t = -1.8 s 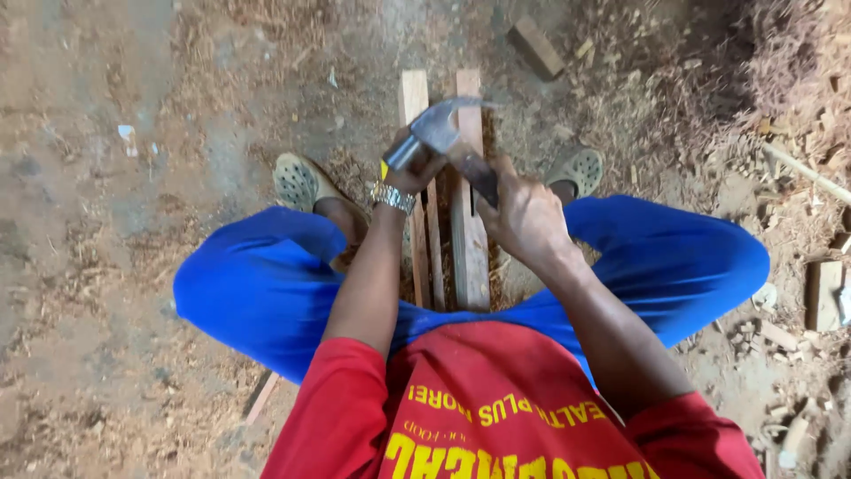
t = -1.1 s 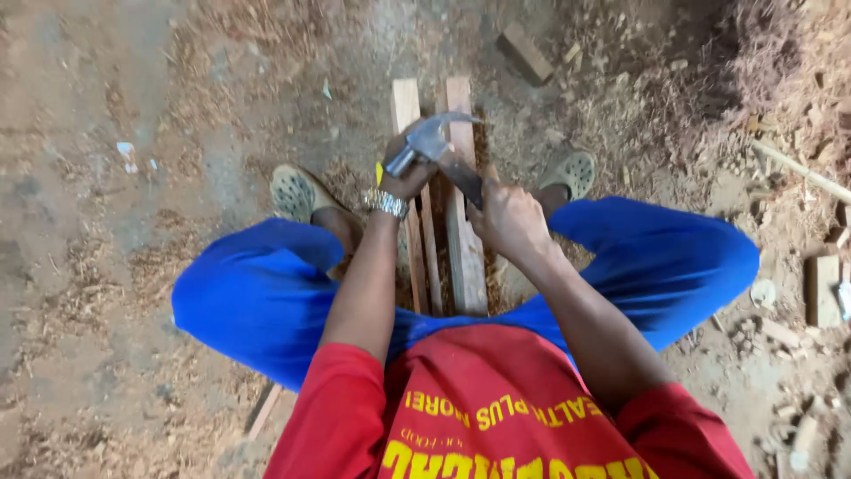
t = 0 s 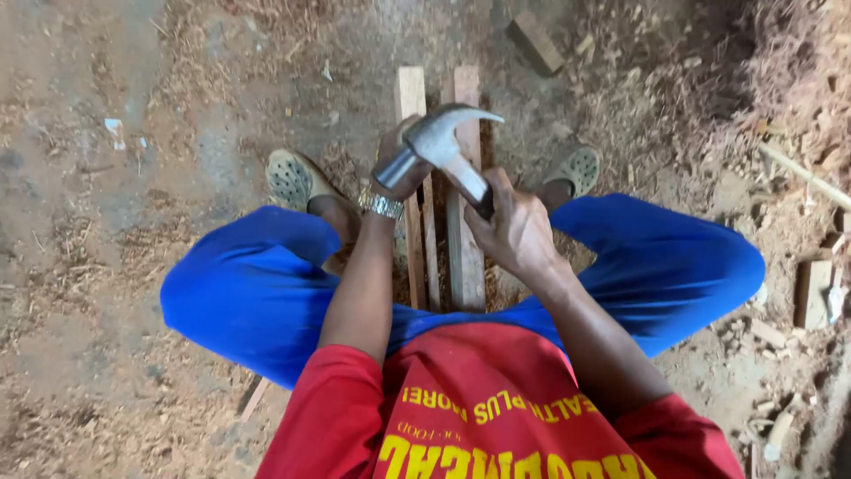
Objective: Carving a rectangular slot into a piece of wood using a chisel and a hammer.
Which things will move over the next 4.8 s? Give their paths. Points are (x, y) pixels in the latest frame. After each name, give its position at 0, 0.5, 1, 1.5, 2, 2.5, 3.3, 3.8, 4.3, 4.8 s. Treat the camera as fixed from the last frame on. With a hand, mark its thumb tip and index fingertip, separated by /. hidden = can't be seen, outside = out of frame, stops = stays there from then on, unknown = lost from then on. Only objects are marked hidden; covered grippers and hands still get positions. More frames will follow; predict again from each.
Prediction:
steel claw hammer: (457, 165) (451, 166) (458, 168) (445, 173) (454, 168) (463, 170) (458, 163) (452, 181) (477, 156) (461, 159)
left hand: (441, 164)/(428, 122) (446, 165)/(429, 123) (445, 155)/(434, 132) (444, 147)/(428, 131) (446, 158)/(433, 136) (445, 172)/(437, 142) (445, 164)/(440, 134) (443, 168)/(437, 139) (448, 148)/(435, 130) (441, 155)/(420, 126)

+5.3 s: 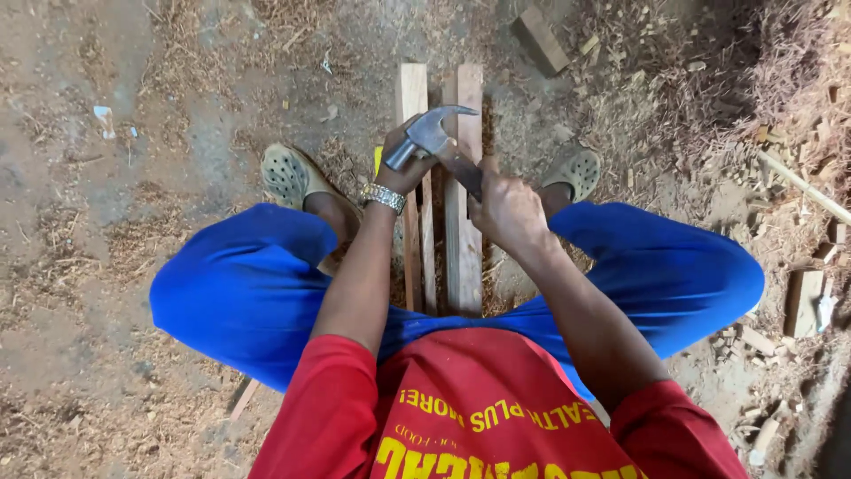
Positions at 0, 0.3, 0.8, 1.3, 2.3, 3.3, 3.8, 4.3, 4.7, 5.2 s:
steel claw hammer: (451, 154) (456, 152) (467, 153) (450, 156) (455, 142) (467, 142) (453, 146) (450, 148) (452, 150) (449, 162)

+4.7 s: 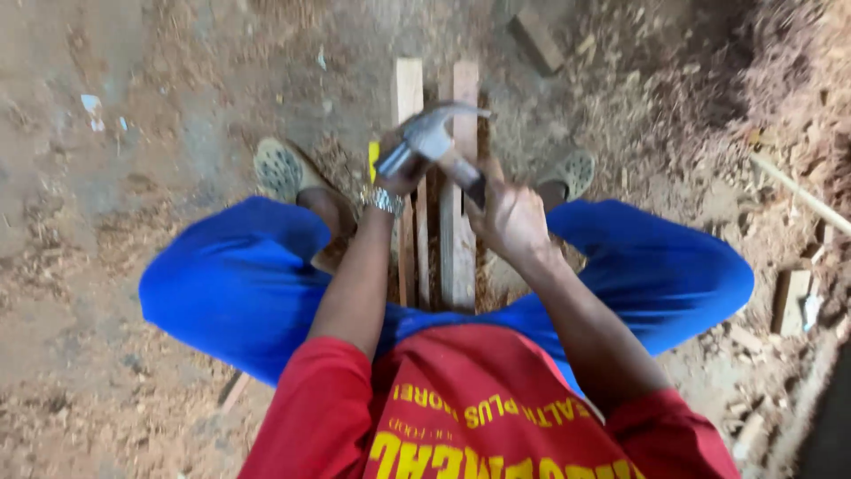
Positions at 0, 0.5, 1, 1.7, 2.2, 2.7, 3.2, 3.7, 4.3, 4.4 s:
left hand: (436, 163)/(427, 131) (436, 161)/(424, 134) (439, 158)/(427, 135) (444, 169)/(425, 139) (419, 153)/(416, 135) (437, 161)/(433, 145) (435, 154)/(422, 124) (439, 152)/(431, 139) (444, 170)/(428, 132) (443, 173)/(429, 137)
right hand: (472, 209)/(485, 172) (480, 211)/(490, 175) (479, 213)/(495, 173) (477, 207)/(487, 178) (471, 204)/(485, 173) (471, 216)/(482, 184) (476, 198)/(488, 169) (472, 219)/(481, 192) (479, 209)/(488, 179) (478, 211)/(487, 182)

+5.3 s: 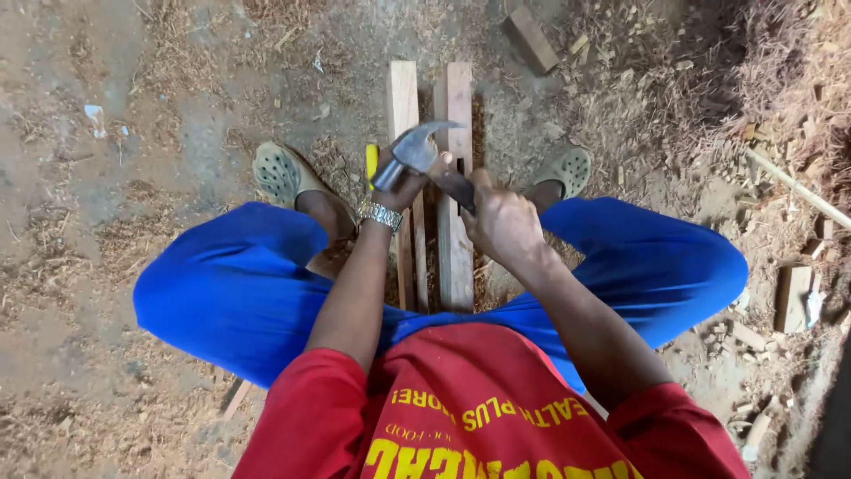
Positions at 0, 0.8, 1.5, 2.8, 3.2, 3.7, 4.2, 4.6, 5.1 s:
steel claw hammer: (441, 172) (467, 171) (445, 203) (448, 196) (440, 206) (451, 203) (447, 213) (466, 206) (447, 202)
wooden-handled chisel: hidden (399, 148) hidden hidden hidden hidden hidden (416, 175) (412, 176)
left hand: (441, 171)/(434, 149) (431, 164)/(420, 148) (438, 201)/(420, 167) (433, 186)/(422, 169) (446, 190)/(435, 183) (449, 189)/(441, 171) (447, 199)/(440, 181) (444, 187)/(436, 173) (451, 189)/(441, 171)
right hand: (469, 213)/(480, 188) (487, 214)/(498, 189) (472, 240)/(484, 212) (473, 231)/(483, 205) (473, 245)/(481, 216) (469, 240)/(479, 213) (472, 244)/(483, 214) (481, 249)/(494, 219) (473, 245)/(481, 217)

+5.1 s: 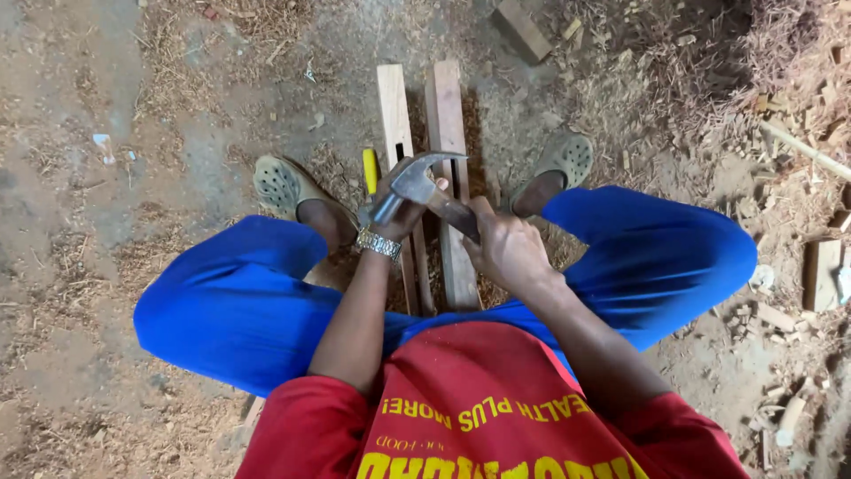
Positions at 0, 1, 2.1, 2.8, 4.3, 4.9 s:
steel claw hammer: (439, 201) (450, 205) (487, 205) (437, 206) (441, 210) (475, 192)
wooden-handled chisel: (404, 173) (399, 174) (407, 162) (384, 165) (391, 163) (410, 155)
left hand: (444, 186)/(433, 167) (429, 190)/(423, 172) (435, 177)/(423, 165) (414, 194)/(408, 161) (415, 171)/(415, 154) (445, 176)/(433, 160)
right hand: (467, 244)/(474, 214) (467, 250)/(482, 223) (484, 241)/(500, 221) (461, 241)/(473, 210) (464, 247)/(477, 223) (489, 233)/(502, 204)

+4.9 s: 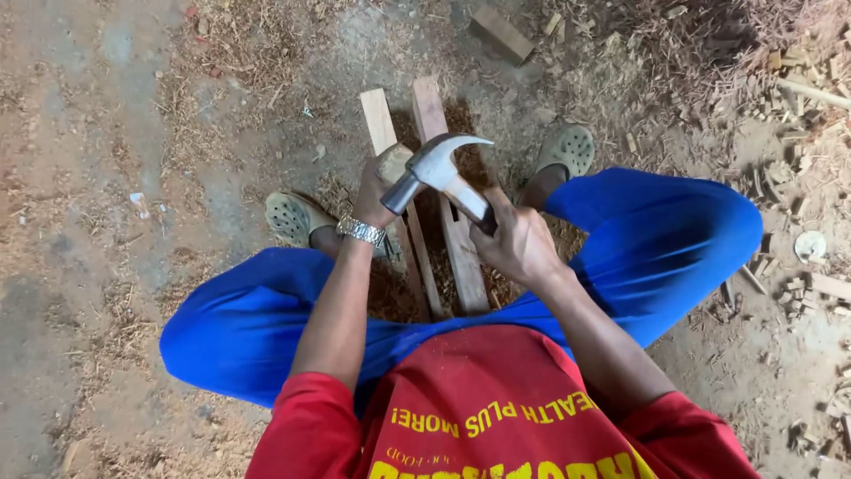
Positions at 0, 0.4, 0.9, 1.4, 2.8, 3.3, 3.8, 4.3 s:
steel claw hammer: (456, 189) (445, 192) (439, 203) (426, 192) (422, 215) (447, 194) (446, 193) (430, 206)
wooden-handled chisel: (394, 164) (387, 176) (392, 174) hidden (388, 189) hidden hidden hidden
left hand: (429, 178)/(418, 165) (418, 189)/(400, 158) (420, 190)/(412, 167) (420, 188)/(410, 162) (405, 154)/(408, 140) (421, 211)/(410, 180) (429, 201)/(421, 179) (426, 210)/(418, 190)
right hand: (475, 226)/(485, 196) (460, 226)/(466, 194) (450, 232)/(460, 200) (452, 227)/(463, 201) (453, 240)/(462, 197) (457, 227)/(472, 203) (460, 234)/(469, 197) (461, 241)/(471, 214)

